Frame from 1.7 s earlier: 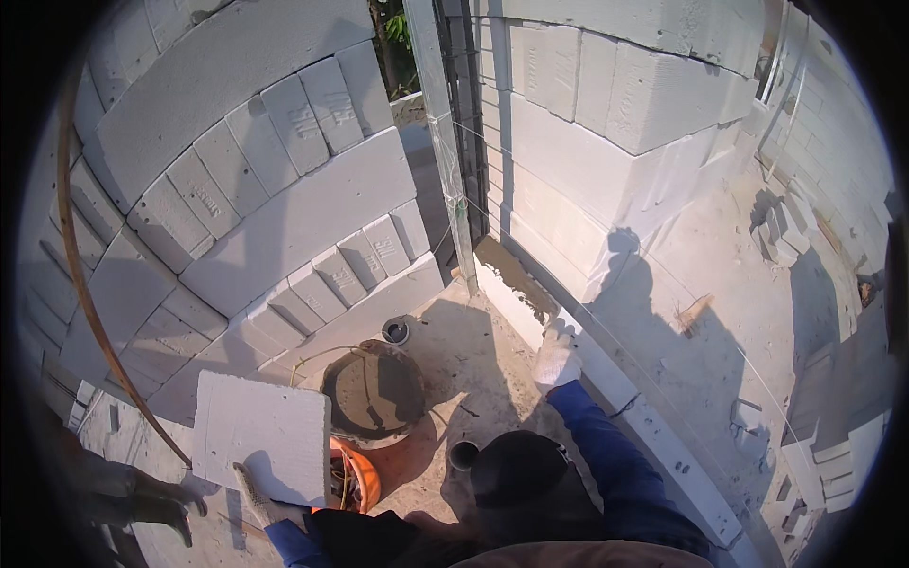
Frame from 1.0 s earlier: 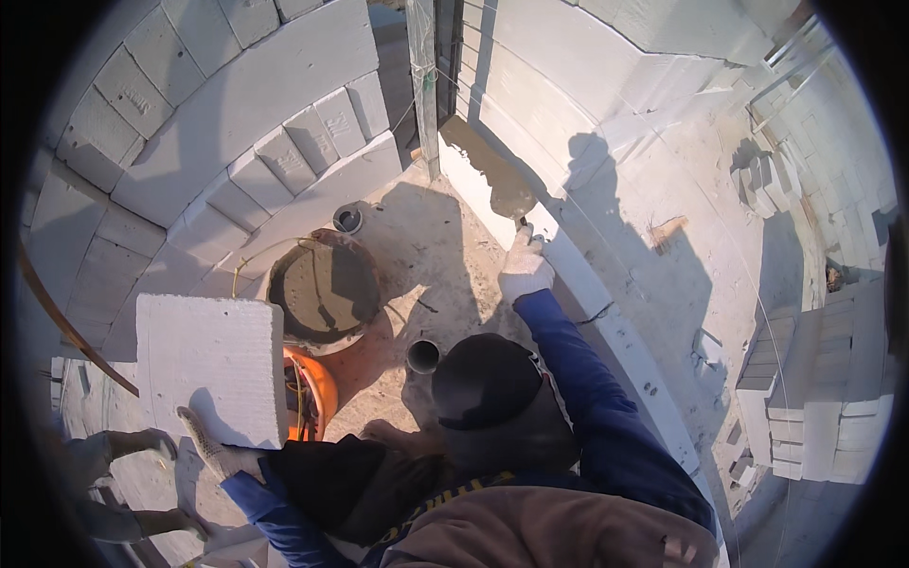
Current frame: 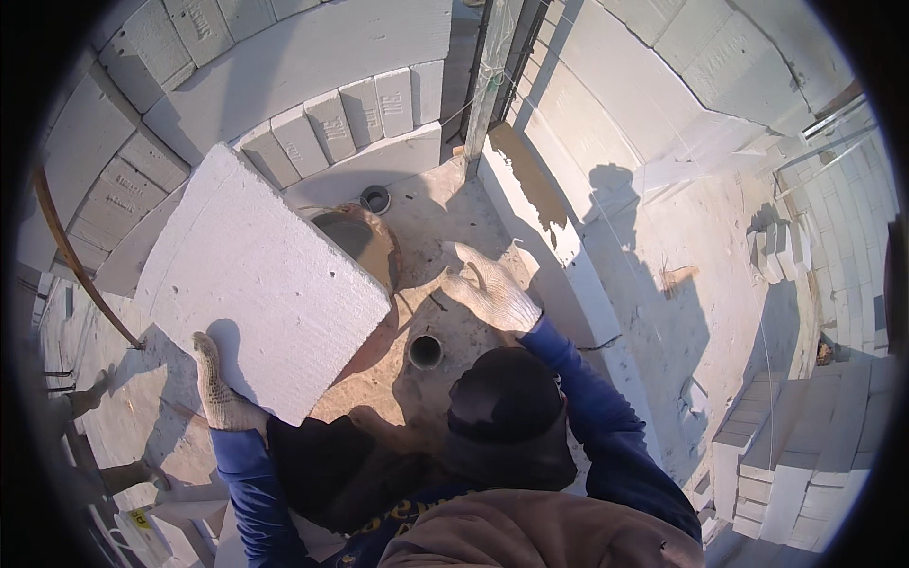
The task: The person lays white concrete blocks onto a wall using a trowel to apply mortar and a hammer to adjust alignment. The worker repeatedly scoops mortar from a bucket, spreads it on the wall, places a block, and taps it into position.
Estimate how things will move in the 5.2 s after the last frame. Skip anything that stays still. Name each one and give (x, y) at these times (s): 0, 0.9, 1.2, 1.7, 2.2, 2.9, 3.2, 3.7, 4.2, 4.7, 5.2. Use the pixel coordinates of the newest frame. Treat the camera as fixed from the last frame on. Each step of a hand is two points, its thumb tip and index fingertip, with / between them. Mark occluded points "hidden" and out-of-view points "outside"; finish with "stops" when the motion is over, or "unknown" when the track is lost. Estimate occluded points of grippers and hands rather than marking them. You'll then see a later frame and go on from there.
white concrete block: (263, 284) (606, 107) (579, 94) (599, 71) (612, 60) (545, 138) (533, 138) (537, 138) stops
left hand: (196, 335)/(220, 318) (344, 305)/(374, 286) (300, 338)/(327, 306) (298, 334)/(323, 302) (290, 332)/(317, 300) (281, 331)/(308, 303) (282, 325)/(307, 298) (287, 320)/(312, 298) (262, 320)/(299, 293) (180, 444)/(182, 428) (275, 492)/(281, 496)
right hand: (444, 289)/(448, 248) (666, 102)/(640, 94) (631, 69)/(612, 70) (625, 48)/(636, 53) (637, 37)/(641, 36) (541, 116)/(565, 108) (530, 113)/(551, 108) (533, 115)/(553, 103) (541, 100)/(562, 98) (458, 189)/(452, 158) (421, 307)/(422, 303)

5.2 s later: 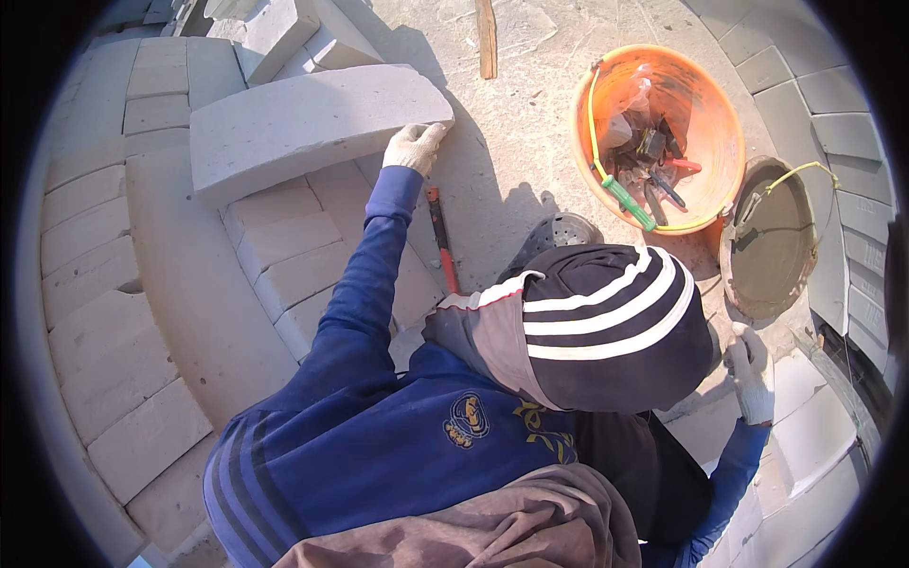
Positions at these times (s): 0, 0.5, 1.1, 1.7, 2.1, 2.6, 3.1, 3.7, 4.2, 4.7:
red-handled hammer: (443, 244) (439, 225) (431, 178) hidden (813, 519) (746, 425) (748, 409) (755, 405) (768, 454) (776, 452)
left hand: (444, 132)/(434, 135) (444, 221)/(426, 211) (413, 133)/(405, 95) unknown
right hand: (736, 343)/(733, 333) (738, 330)/(743, 315) (803, 353)/(838, 331) (822, 445)/(838, 423) (753, 532)/(762, 529) (738, 457)/(743, 458) (753, 432)/(753, 437) (747, 429)/(751, 431) (746, 444)/(749, 423) (759, 434)/(768, 413)

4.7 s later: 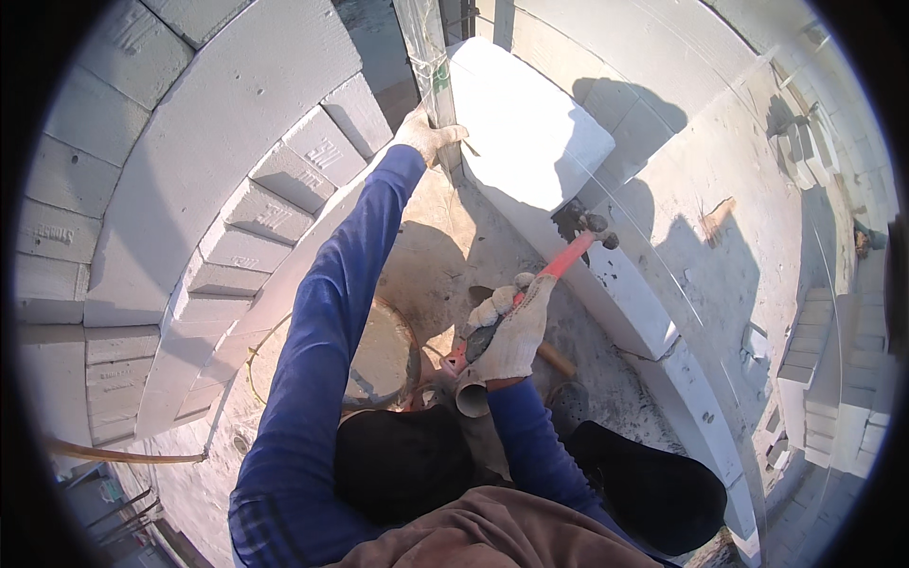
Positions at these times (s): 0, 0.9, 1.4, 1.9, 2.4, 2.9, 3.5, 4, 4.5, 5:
red-handled hammer: (547, 278) (552, 268) (549, 294) (612, 190) (645, 124) (635, 110) (605, 102) (605, 99) (606, 87) (574, 63)
left hand: (470, 130)/(457, 114) (464, 131)/(450, 105) (470, 133)/(454, 108) (466, 128)/(449, 102) (454, 133)/(421, 107) (534, 219)/(503, 203) (545, 220)/(531, 202) (560, 217)/(537, 205) (605, 175)/(503, 147) (598, 156)/(521, 127)
right hand: (550, 279)/(518, 282) (543, 278)/(516, 289) (536, 309)/(517, 325) (681, 269)/(688, 243) (669, 181)/(674, 175) (608, 127)/(622, 140) (587, 124)/(598, 130) (591, 120)/(611, 131) (601, 112)/(608, 114) (598, 111)/(611, 107)

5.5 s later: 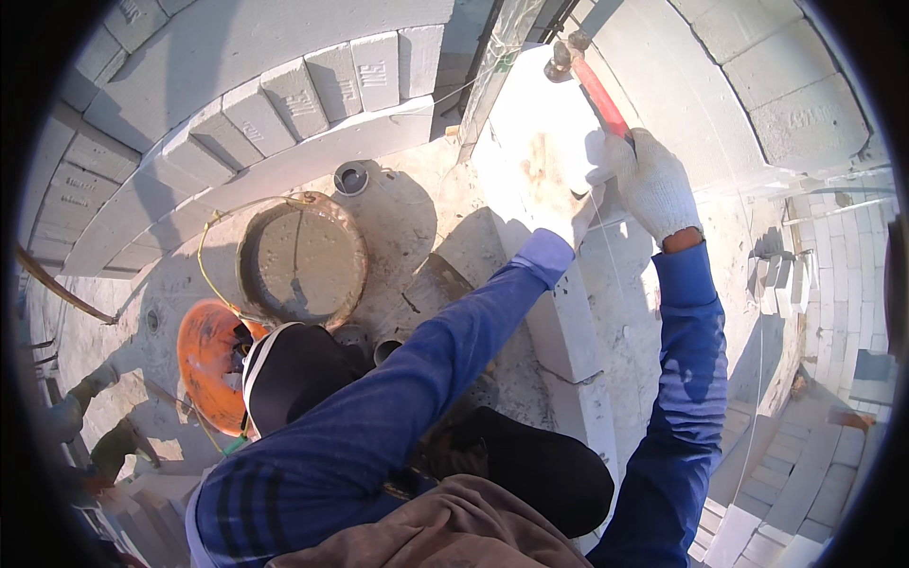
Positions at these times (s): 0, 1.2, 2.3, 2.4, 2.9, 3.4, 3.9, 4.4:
red-handled hammer: (601, 99) (591, 73) (447, 331) (415, 345) stops
left hand: (593, 187)/(546, 133) (601, 187)/(554, 140) (454, 31)/(463, 31) (469, 11)/(491, 30) (467, 3)/(492, 29) (494, 16)/(482, 46) (481, 15)/(480, 36) (482, 9)/(485, 27)
right hand: (615, 139)/(630, 146) (601, 100)/(614, 107) (460, 364)/(466, 349) (454, 365)/(459, 345) (597, 252)/(605, 239) (584, 229)/(588, 230) (609, 240)/(622, 231) (508, 331)/(517, 312)

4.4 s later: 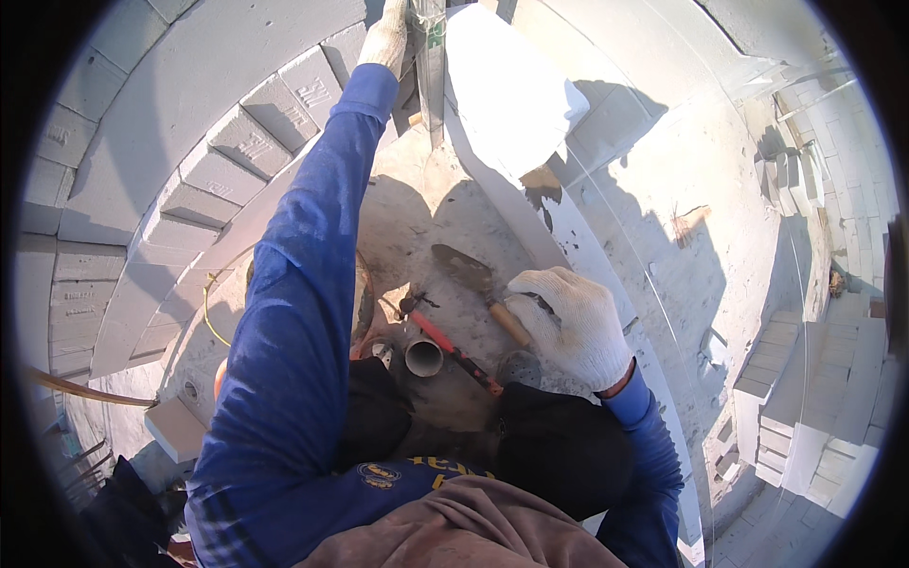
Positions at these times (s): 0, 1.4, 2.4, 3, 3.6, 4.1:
wooden-handled trowel: (476, 284) (476, 284) (476, 284) (476, 284) (477, 324) (463, 294)
left hand: outside/(410, 11) (415, 19)/(412, 22) (225, 282)/(202, 266) (180, 519)/(186, 514) (207, 339)/(203, 321) (275, 412)/(260, 388)
right hand: (518, 309)/(523, 286) (479, 331)/(481, 321) (484, 313)/(492, 297) (512, 301)/(521, 287) (540, 348)/(553, 328) (495, 347)/(508, 336)

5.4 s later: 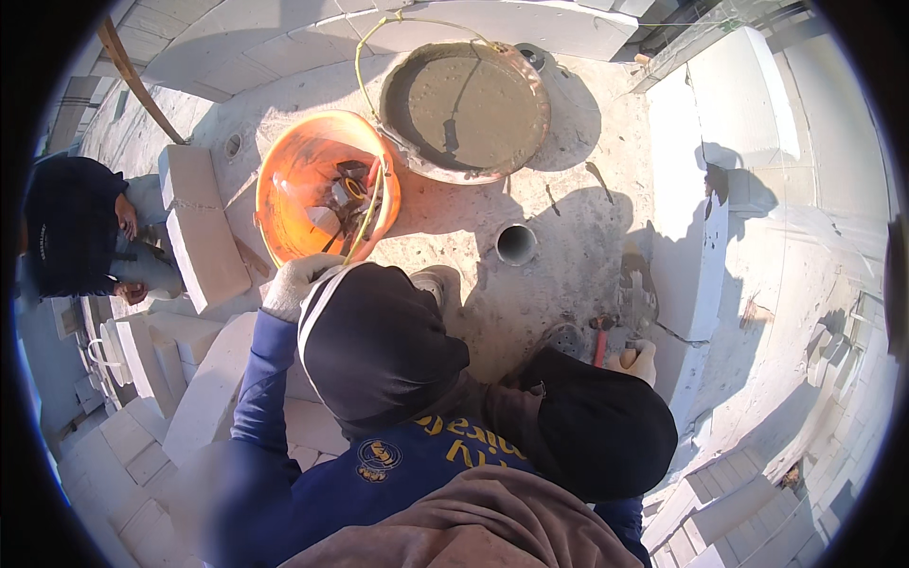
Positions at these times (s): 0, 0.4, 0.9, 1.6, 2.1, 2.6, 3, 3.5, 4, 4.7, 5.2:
wooden-handled trowel: (633, 310) (559, 129) (521, 133) (734, 269) (716, 276) (672, 341) (711, 265) (691, 331) (635, 434) (692, 364) (524, 115)
orange tool bucket: (328, 190) (325, 199) (286, 240) (379, 266) stops
left hand: (344, 281)/(345, 266) (335, 288)/(333, 285) (237, 240)/(245, 234) outside outside outside outside outside outside outside unknown
right hand: (617, 353)/(632, 349) (560, 148)/(574, 141) (535, 147)/(529, 166) (715, 299)/(712, 290) (682, 302)/(694, 300) (623, 362)/(637, 368) (693, 269)/(678, 262) (681, 334)/(664, 320) (613, 453)/(599, 442) (674, 388)/(659, 382) (517, 144)/(534, 143)

